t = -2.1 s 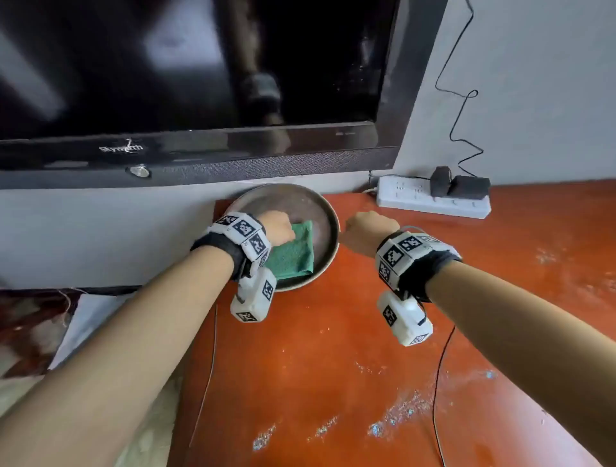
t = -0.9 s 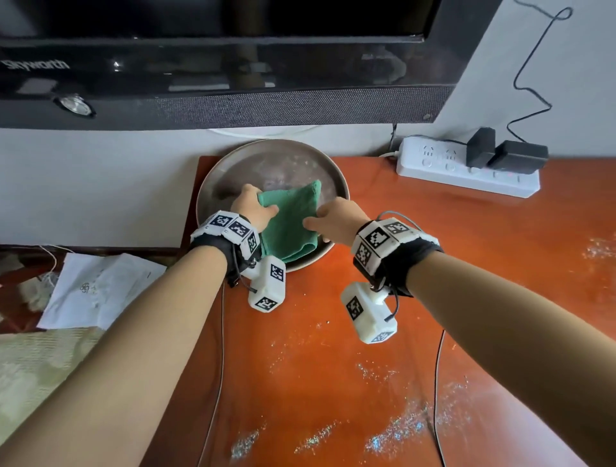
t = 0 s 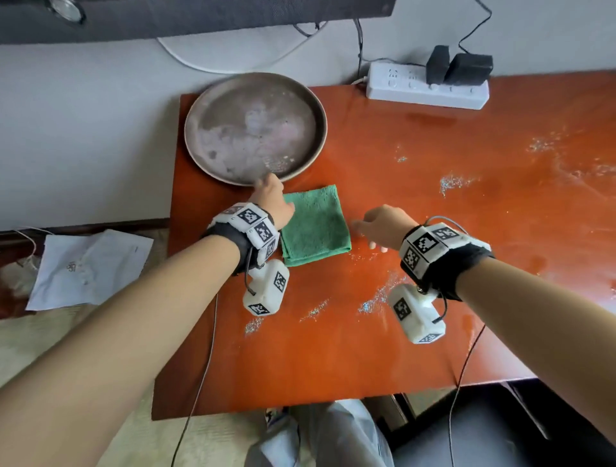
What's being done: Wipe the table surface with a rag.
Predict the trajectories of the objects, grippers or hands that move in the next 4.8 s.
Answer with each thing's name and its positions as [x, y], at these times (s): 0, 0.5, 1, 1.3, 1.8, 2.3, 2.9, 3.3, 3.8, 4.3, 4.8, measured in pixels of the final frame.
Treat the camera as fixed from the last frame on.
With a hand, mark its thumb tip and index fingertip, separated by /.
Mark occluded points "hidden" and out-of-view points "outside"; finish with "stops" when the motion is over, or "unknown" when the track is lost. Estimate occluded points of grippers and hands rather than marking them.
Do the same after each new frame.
folded green rag: [314, 225] [323, 217] [336, 199] [348, 197] [364, 189] [362, 133] [362, 115] [379, 157] [364, 155] [394, 131] [384, 190]
left hand: [290, 202]/[278, 186] [343, 244]/[344, 207] [345, 219]/[360, 194] [352, 214]/[371, 195] [368, 205]/[388, 186] [373, 146]/[374, 122] [373, 129]/[374, 107] [383, 176]/[401, 156] [372, 173]/[382, 147] [401, 150]/[411, 127] [379, 208]/[411, 189]
right hand: [353, 220]/[363, 237] [416, 239]/[422, 207] [418, 245]/[422, 213] [417, 245]/[422, 211] [445, 217]/[440, 200] [458, 211]/[479, 185] [460, 207]/[476, 186] [462, 206]/[476, 184] [465, 211]/[478, 183] [468, 203]/[475, 182] [471, 211]/[483, 187]

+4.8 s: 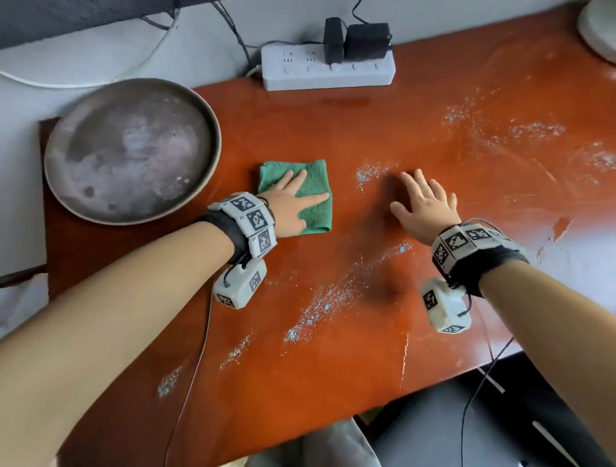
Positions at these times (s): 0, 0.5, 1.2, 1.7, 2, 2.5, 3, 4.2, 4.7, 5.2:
folded green rag: [295, 196] [276, 243] [313, 209] [247, 237] [221, 242] [310, 235] [240, 260] [161, 286] [184, 284] [138, 293]
left hand: [296, 216]/[328, 189] [279, 261]/[311, 234] [338, 225]/[338, 194] [275, 242]/[264, 211] [253, 242]/[237, 212] [325, 251]/[339, 219] [255, 275]/[267, 240] [186, 293]/[182, 257] [213, 287]/[201, 252] [166, 290]/[149, 260]
right hand: [392, 202]/[402, 173] [396, 244]/[398, 215] [389, 242]/[398, 213] [387, 242]/[397, 216] [388, 241]/[398, 216] [392, 242]/[397, 217] [392, 242]/[397, 216] [361, 272]/[368, 237] stops

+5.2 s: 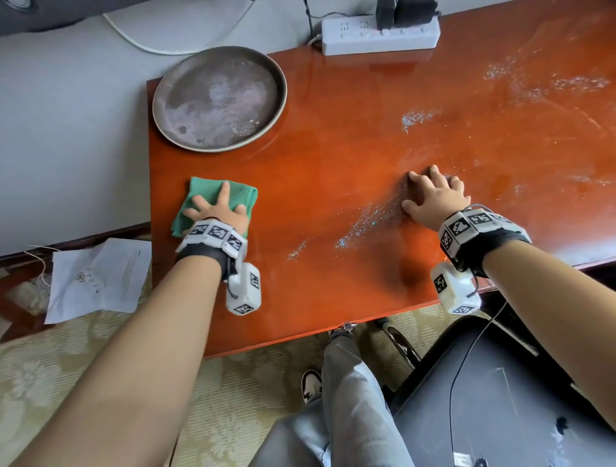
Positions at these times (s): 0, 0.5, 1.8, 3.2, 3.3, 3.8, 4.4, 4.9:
folded green rag: [216, 208] [259, 204] [188, 216] [319, 199] [325, 189] [360, 222] [336, 208] [345, 256]
left hand: [238, 206]/[225, 184] [282, 207]/[272, 179] [212, 211]/[192, 190] [330, 211]/[345, 187] [338, 200]/[351, 175] [356, 238]/[390, 226] [341, 222]/[365, 199] [332, 281]/[371, 274]

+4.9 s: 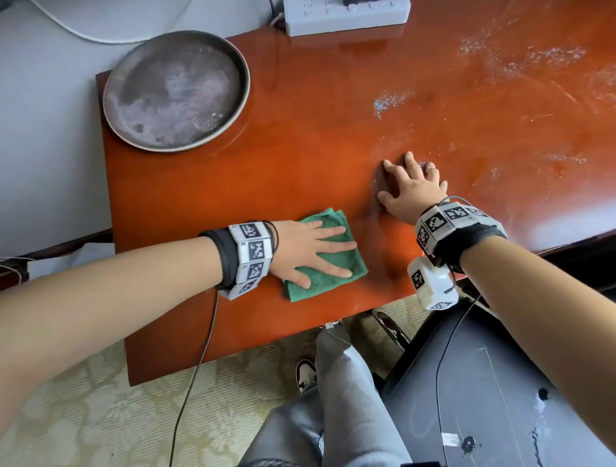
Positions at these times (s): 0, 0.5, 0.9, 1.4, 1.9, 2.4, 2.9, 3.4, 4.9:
folded green rag: [322, 254] [272, 264] [278, 260] [337, 277] [271, 288] [268, 266] [306, 270] [261, 277] [252, 294]
left hand: [310, 281]/[350, 271] [263, 289]/[304, 279] [278, 278]/[311, 257] [338, 297]/[372, 282] [268, 306]/[305, 302] [264, 282]/[297, 265] [306, 293]/[336, 270] [260, 302]/[292, 282] [253, 317]/[286, 304]
right hand: [379, 191]/[386, 160] [380, 191]/[387, 161] [387, 222]/[396, 192] [391, 233]/[394, 198] stops

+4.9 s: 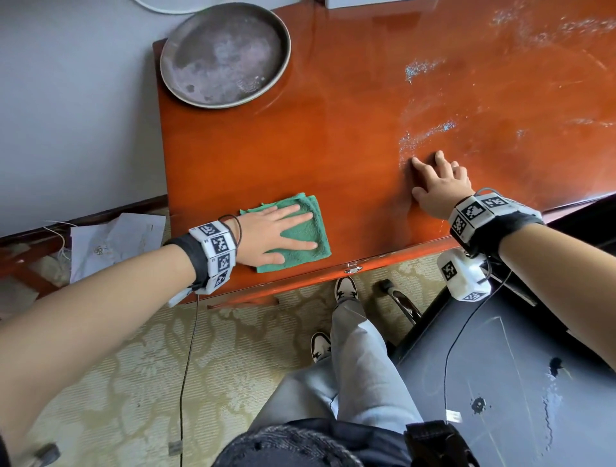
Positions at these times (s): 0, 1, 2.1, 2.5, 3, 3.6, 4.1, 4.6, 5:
folded green rag: [287, 233] [243, 248] [216, 250] [208, 258] [180, 218] [250, 242] [258, 208] [297, 167] [317, 150]
left hand: [286, 255]/[317, 243] [243, 270]/[273, 253] [222, 273]/[243, 244] [212, 281]/[233, 256] [183, 236]/[201, 204] [251, 267]/[278, 240] [266, 228]/[284, 197] [307, 186]/[322, 157] [323, 171]/[341, 143]
right hand: [415, 186]/[416, 156] [346, 201]/[330, 170] [349, 201]/[333, 174] [350, 200]/[334, 173] [350, 200]/[334, 173] [350, 201]/[333, 173] [349, 201]/[333, 174] [398, 152]/[384, 134] [429, 145]/[424, 122]

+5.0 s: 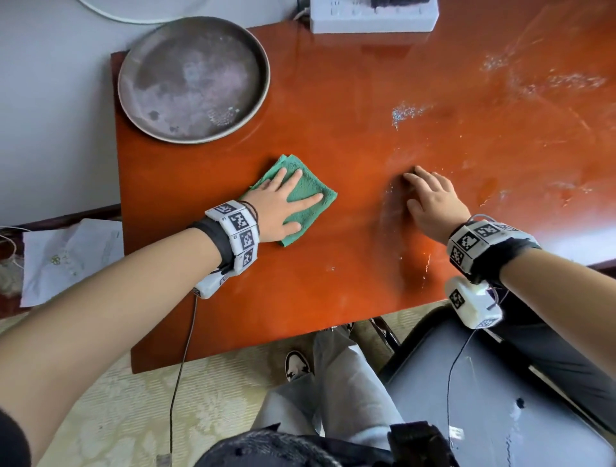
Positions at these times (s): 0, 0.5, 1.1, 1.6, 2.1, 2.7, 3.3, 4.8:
folded green rag: [294, 198] [287, 257] [329, 210] [357, 165] [379, 144] [366, 137] [364, 80] [424, 127]
left hand: [299, 222]/[320, 192] [288, 288]/[323, 275] [337, 235]/[368, 216] [363, 190]/[391, 169] [363, 125]/[377, 110] [321, 114]/[297, 81] [332, 88]/[311, 54] [376, 116]/[351, 82]
right hand: [412, 200]/[407, 173] [411, 199]/[405, 173] [411, 197]/[406, 174] [422, 167]/[419, 153] [412, 142]/[407, 125] [357, 153]/[342, 124] [352, 93]/[343, 67] [409, 141]/[404, 109]

